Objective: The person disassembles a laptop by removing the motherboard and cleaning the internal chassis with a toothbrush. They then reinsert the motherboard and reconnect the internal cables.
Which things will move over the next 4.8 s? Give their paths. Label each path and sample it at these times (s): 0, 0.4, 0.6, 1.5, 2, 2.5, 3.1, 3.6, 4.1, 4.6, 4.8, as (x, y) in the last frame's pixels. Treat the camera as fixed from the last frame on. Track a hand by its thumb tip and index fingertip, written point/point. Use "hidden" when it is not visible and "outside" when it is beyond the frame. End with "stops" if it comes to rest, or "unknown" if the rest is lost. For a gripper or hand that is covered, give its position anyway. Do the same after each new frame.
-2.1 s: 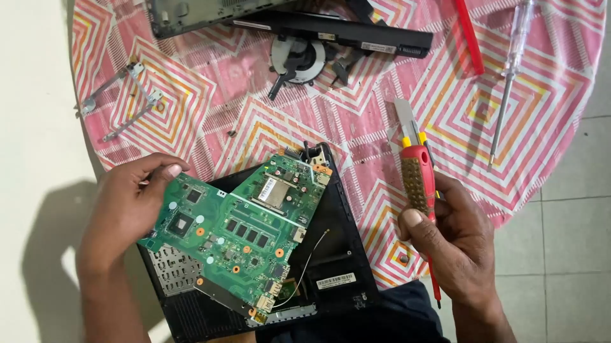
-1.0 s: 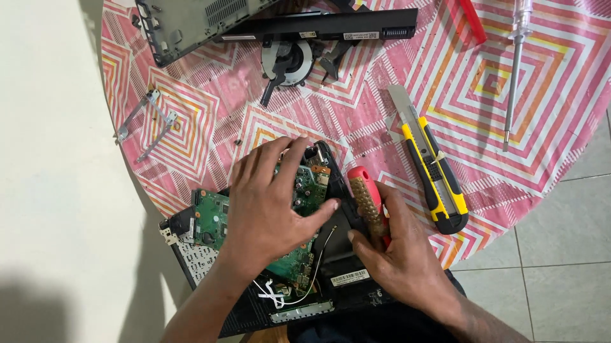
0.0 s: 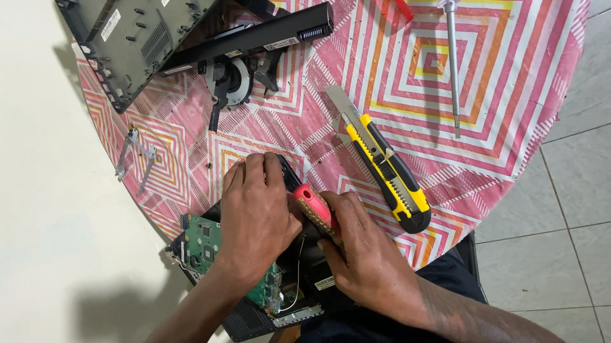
green laptop motherboard: (218, 250) (213, 248) (203, 247) (218, 285) (155, 264) (152, 224) (153, 239) (146, 241) (139, 231) (121, 208) (123, 225)
red screwdriver with brown grip: (316, 210) (315, 212) (315, 211) (312, 212) (311, 215) (311, 217) (315, 217) (367, 318) (332, 275) (318, 244) (327, 242)
left hand: (285, 208)/(274, 162) (281, 202)/(272, 159) (272, 202)/(273, 167) (270, 189)/(268, 176) (258, 179)/(271, 166) (247, 170)/(268, 160) (238, 185)/(258, 143) (242, 183)/(244, 168) (241, 189)/(234, 180) (249, 184)/(236, 180) (249, 182)/(239, 186)
right hand: (321, 242)/(320, 194) (322, 242)/(319, 196) (323, 240)/(318, 196) (322, 241)/(317, 198) (320, 242)/(315, 200) (320, 243)/(314, 203) (316, 246)/(317, 204) outside/(365, 286) (350, 299)/(360, 292) (324, 259)/(317, 225) (332, 258)/(322, 227)

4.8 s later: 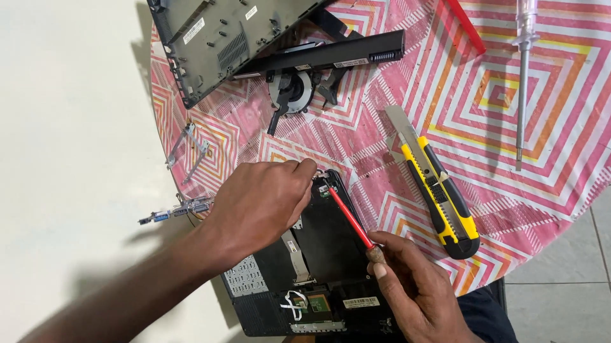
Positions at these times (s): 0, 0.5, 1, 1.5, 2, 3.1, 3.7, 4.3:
green laptop motherboard: (193, 207) (194, 213) (194, 216) (191, 222) (227, 216) (240, 193) (244, 194) (240, 199)
red screwdriver with brown grip: (373, 252) (364, 251) (365, 252) (367, 258) (369, 268) (361, 291) (359, 267) (368, 284)
left hand: (306, 183)/(296, 186) (309, 188)/(301, 186) (307, 191)/(300, 188) (306, 191)/(299, 192) (301, 165)/(318, 172) (313, 160)/(310, 170) (308, 158)/(310, 168) (314, 162)/(321, 171)
right hand: (378, 267)/(369, 236) (367, 265)/(359, 237) (371, 265)/(360, 238) (374, 264)/(360, 244) (376, 281)/(366, 254) (364, 308)/(367, 280) (352, 282)/(354, 258) (362, 302)/(364, 266)

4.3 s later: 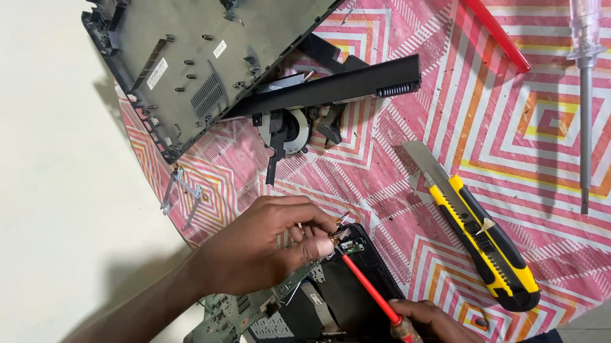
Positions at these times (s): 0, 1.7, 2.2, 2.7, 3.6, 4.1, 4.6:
green laptop motherboard: (248, 305) (244, 318) (223, 316) (219, 297) (185, 277) (187, 285) (194, 295)
red screwdriver with brown grip: (400, 326) hidden (386, 273) (380, 288) (360, 338) (381, 323) (389, 335)
left hand: (327, 244)/(334, 237) (330, 265)/(326, 251) (318, 270)/(318, 260) (319, 275)/(310, 269) (287, 245)/(285, 262) (293, 254)/(296, 257) (299, 250)/(296, 262)

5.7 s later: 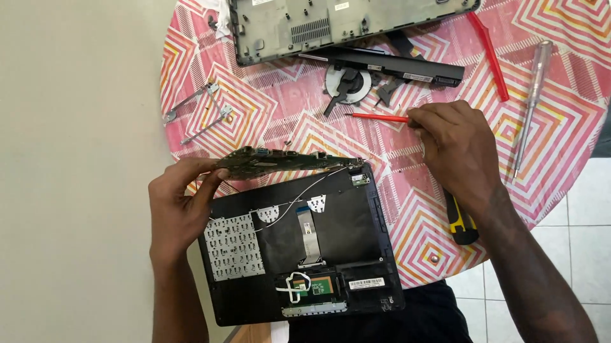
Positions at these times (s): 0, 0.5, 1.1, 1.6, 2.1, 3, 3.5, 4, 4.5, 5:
green laptop motherboard: (282, 162) (277, 158) (271, 135) (268, 144) (274, 145) (287, 127) (294, 126) (303, 131) (317, 140) (318, 120)
left hand: (222, 171)/(221, 165) (229, 164)/(230, 171) (230, 133)/(233, 144) (193, 163)/(170, 146) (202, 162)/(201, 150) (208, 150)/(203, 131) (217, 150)/(206, 128) (211, 153)/(200, 131) (210, 166)/(194, 148) (204, 141)/(206, 128)
right hand: (417, 125)/(408, 113) (410, 124)/(405, 109) (347, 154)/(337, 140) (349, 154)/(340, 151) (364, 165)/(356, 157) (372, 161)/(368, 156) (378, 160)/(378, 163) (376, 161)/(374, 155) (380, 167)/(388, 163) (388, 160)/(398, 155)

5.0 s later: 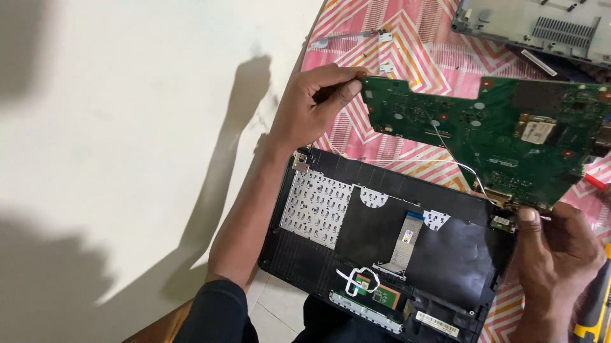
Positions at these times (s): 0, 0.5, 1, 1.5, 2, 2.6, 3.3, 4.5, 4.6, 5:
green laptop motherboard: (492, 129) (469, 133) (461, 145) (462, 122) (460, 120) (478, 125) (477, 122) (463, 127) (454, 125) (434, 122)
small metal laptop hinge: (301, 161) (301, 161) (301, 161) (301, 161) (301, 161) (299, 161) (299, 162) (300, 148) (297, 147) (289, 143)
left hand: (357, 88)/(366, 73) (324, 101)/(337, 85) (346, 120)/(352, 105) (312, 181)/(315, 190) (356, 239)/(358, 222) (310, 172)/(298, 141) (308, 171)/(299, 143) (314, 146)/(310, 151) (315, 144)/(308, 150) (302, 141)/(300, 145)
right hand: (522, 208)/(538, 210) (528, 211)/(539, 207) (528, 214)/(537, 208) (526, 206)/(531, 210) (525, 206)/(527, 205) (533, 207)/(545, 202) (532, 207)/(535, 208) (532, 206)/(531, 210) (530, 203)/(529, 210) (521, 198)/(524, 191)

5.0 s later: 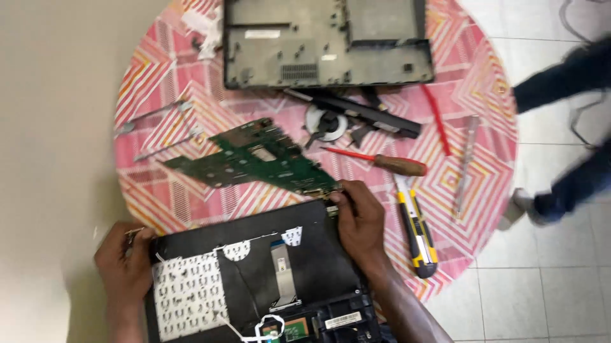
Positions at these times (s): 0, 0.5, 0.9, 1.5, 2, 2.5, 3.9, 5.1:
green laptop motherboard: (253, 162) (256, 154) (260, 151) (275, 135) (283, 121) (317, 91) (265, 142) (269, 141)
small metal laptop hinge: (132, 236) (122, 230) (122, 227) (116, 233) (110, 239) (115, 233) (117, 234) (121, 230)
left hand: (149, 228)/(150, 233) (146, 214)/(143, 210) (147, 213)/(144, 205) (142, 209)/(143, 218) (139, 212)/(140, 226) (144, 217)/(144, 215) (146, 219)/(145, 217) (149, 210)/(148, 219)
right hand: (338, 192)/(338, 185) (347, 194)/(350, 175) (320, 186)/(332, 154) (341, 160)/(339, 154) (340, 150)/(341, 147) (372, 142)/(376, 145) (317, 169)/(324, 156) (447, 183)/(441, 174)

